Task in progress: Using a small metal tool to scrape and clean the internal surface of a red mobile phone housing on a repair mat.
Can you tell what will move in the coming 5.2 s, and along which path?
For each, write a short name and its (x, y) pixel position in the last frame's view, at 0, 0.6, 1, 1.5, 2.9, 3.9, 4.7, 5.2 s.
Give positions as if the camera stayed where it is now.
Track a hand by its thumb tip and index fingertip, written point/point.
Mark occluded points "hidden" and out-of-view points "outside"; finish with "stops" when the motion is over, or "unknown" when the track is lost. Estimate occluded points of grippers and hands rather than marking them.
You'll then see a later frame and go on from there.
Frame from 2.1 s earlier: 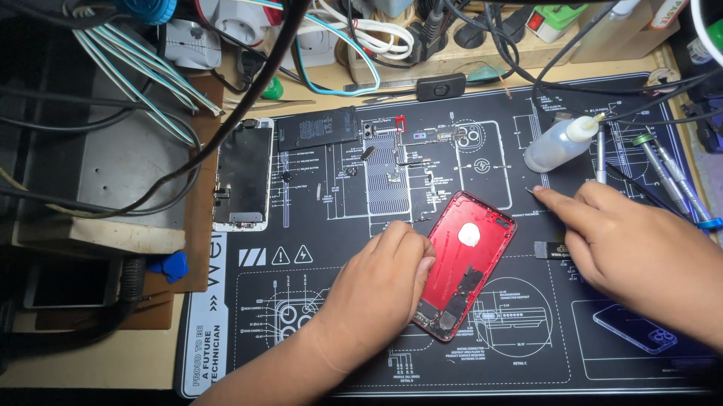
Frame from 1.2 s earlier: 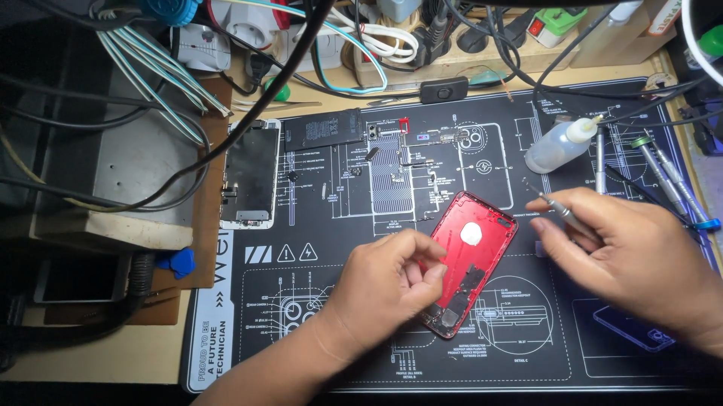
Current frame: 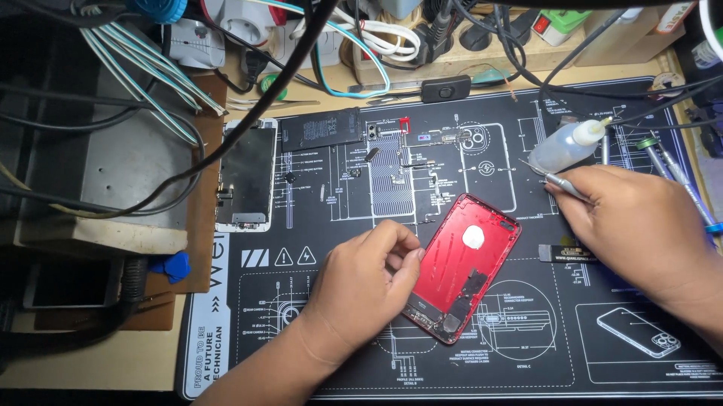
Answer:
red phone housing: (462, 267) (462, 269) (461, 269) (469, 281) (387, 287) (394, 289) (395, 292) (398, 298)
silver precision screwdriver with red cap: (573, 191) (571, 194) (561, 232) (545, 236) (581, 217) (578, 213) (524, 243) (460, 323)
left hand: (413, 258)/(412, 256) (408, 266)/(408, 265) (400, 274)/(405, 281) (396, 274)/(413, 270) (409, 326)/(355, 306) (385, 320)/(437, 280) (409, 299)/(418, 290) (349, 342)/(388, 243)
right hand: (557, 188)/(576, 204) (570, 203)/(563, 196) (538, 232)/(523, 228) (520, 236)/(502, 213) (555, 215)/(538, 203) (553, 209)/(535, 198) (531, 251)/(501, 234) (489, 304)/(452, 305)

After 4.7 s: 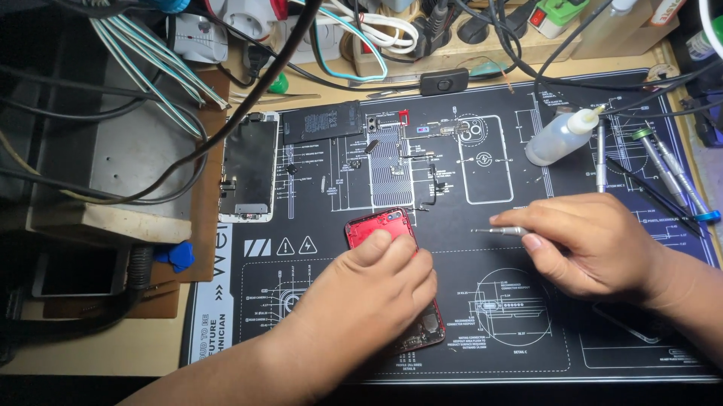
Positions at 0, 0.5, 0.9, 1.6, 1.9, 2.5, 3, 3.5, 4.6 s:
silver precision screwdriver with red cap: (520, 231) (457, 309) (427, 317) (421, 319) (420, 319) (417, 321) stops
left hand: (407, 286)/(416, 278) (349, 329)/(386, 231) (364, 339)/(384, 219) (380, 328)/(387, 222) (381, 327)/(388, 228) stops
right hand: (527, 240)/(498, 223) (485, 290)/(450, 292) (444, 322)/(411, 307) (437, 322)/(407, 305) (436, 324)/(405, 305) (441, 317)/(409, 307) (425, 330)/(405, 317) (421, 323)/(409, 306) (423, 325)/(414, 309)

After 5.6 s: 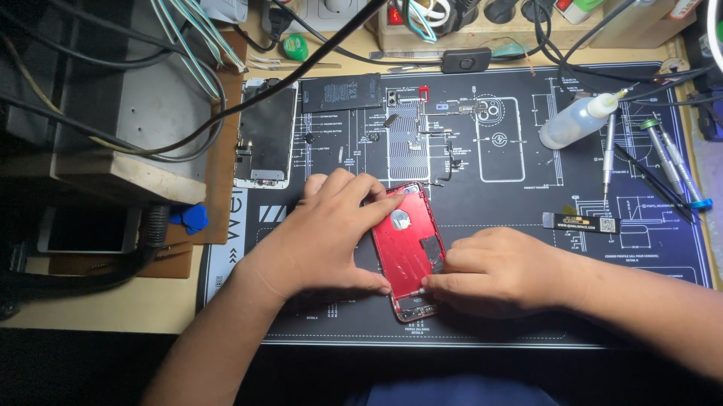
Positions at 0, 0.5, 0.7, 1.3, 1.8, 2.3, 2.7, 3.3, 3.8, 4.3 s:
silver precision screwdriver with red cap: (429, 290) (432, 285) (466, 231) (537, 185) (535, 191) (537, 192) (538, 193) (443, 276) (431, 275) (428, 276)
left hand: (392, 297)/(403, 197) (391, 297)/(402, 198) (390, 297)/(403, 194) (390, 298)/(404, 187) (390, 300)/(406, 185) (391, 299)/(405, 178) (389, 301)/(403, 177) (391, 296)/(391, 180) stops
right hand: (438, 293)/(426, 279) (450, 297)/(432, 277) (509, 233)/(469, 219) (579, 204)/(535, 173) (568, 208)/(520, 177) (563, 217)/(516, 175) (575, 214)/(526, 175) (477, 290)/(436, 267) (442, 282)/(421, 260) (443, 280)/(417, 264)

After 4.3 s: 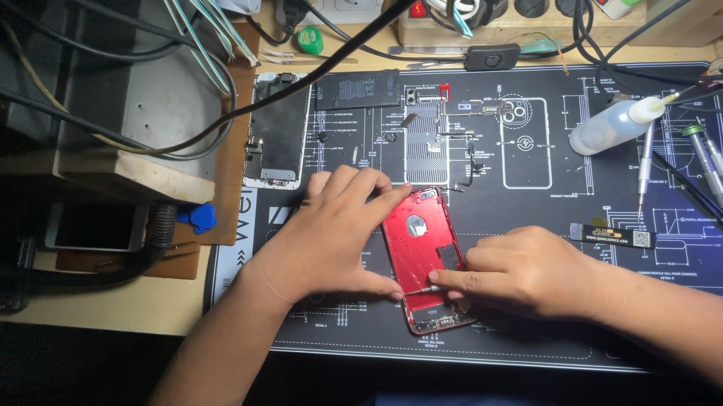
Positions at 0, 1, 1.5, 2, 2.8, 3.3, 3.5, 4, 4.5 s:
right hand: (460, 292)/(433, 274) (459, 294)/(433, 274) (456, 294)/(432, 272) (448, 303)/(432, 280) stops

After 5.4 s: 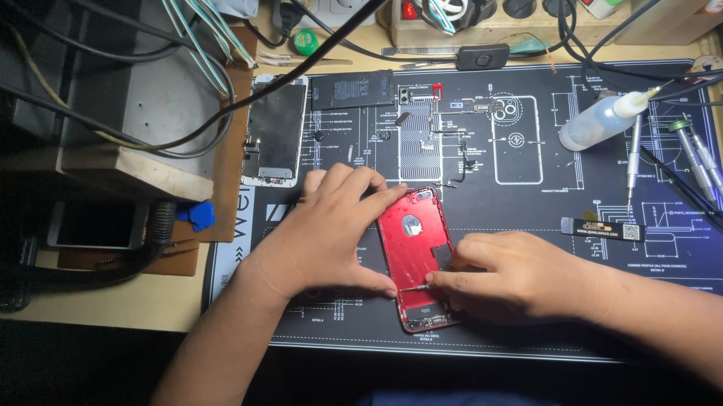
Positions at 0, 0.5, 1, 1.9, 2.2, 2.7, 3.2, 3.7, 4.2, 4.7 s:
red phone housing: (421, 261) (422, 260) (423, 260) (426, 264) (426, 264) (426, 264) (426, 264) (425, 260) (424, 260) (433, 272)
silver precision screwdriver with red cap: (433, 286) (444, 276) (483, 238) (561, 189) (559, 191) (560, 208) (563, 211) (529, 229) (501, 275) (470, 296)
tiny metal bracket strip: hidden (400, 278) (408, 277) hidden hidden hidden hidden (505, 187) stops
left hand: (397, 306)/(403, 187) (395, 276)/(405, 229) (408, 277)/(383, 272) (442, 214)/(440, 213) (479, 184)/(479, 190) (509, 178)/(502, 191) (497, 169)/(486, 188) (396, 243)/(409, 219) (391, 287)/(386, 217) (415, 295)/(410, 194)
right hand: (452, 297)/(431, 276) (464, 290)/(442, 268) (504, 247)/(482, 224) (573, 194)/(550, 181) (580, 199)/(540, 181) (574, 222)/(530, 186) (586, 224)/(534, 185) (548, 244)/(526, 225) (486, 303)/(515, 273) (459, 364)/(491, 289)

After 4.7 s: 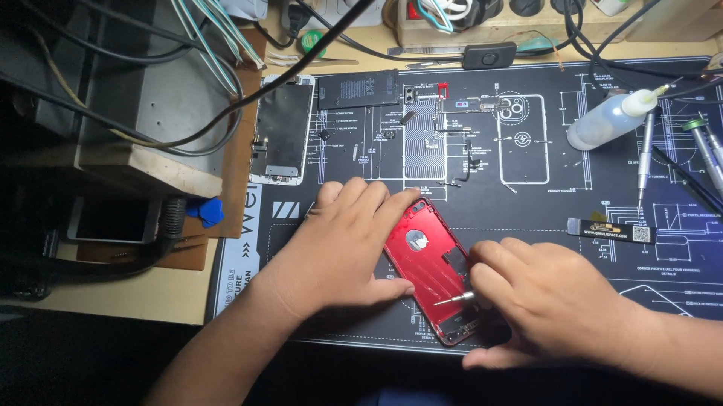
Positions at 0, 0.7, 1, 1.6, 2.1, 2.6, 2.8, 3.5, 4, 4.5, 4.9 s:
red phone housing: (436, 271) (439, 272) (455, 249) (456, 241) (454, 239) (446, 235) (445, 236) (448, 241) stops
silver precision screwdriver with red cap: (472, 295) (474, 278) (513, 255) (571, 216) (581, 179) (602, 241) (586, 228) (512, 196) (504, 197) (492, 203) (494, 203)
left hand: (417, 293)/(413, 193) (417, 305)/(389, 213) (409, 289)/(381, 215) (433, 292)/(417, 217) (448, 277)/(437, 217) (440, 273)/(431, 217) stops
right hand: (460, 364)/(494, 289) (469, 331)/(481, 268) (510, 290)/(527, 256) (579, 229)/(564, 221) (567, 207)/(567, 188) (566, 233)/(563, 210) (557, 219)/(568, 192) (498, 215)/(532, 185) (493, 210)/(520, 185) (471, 225)/(506, 194) (495, 214)/(511, 199)

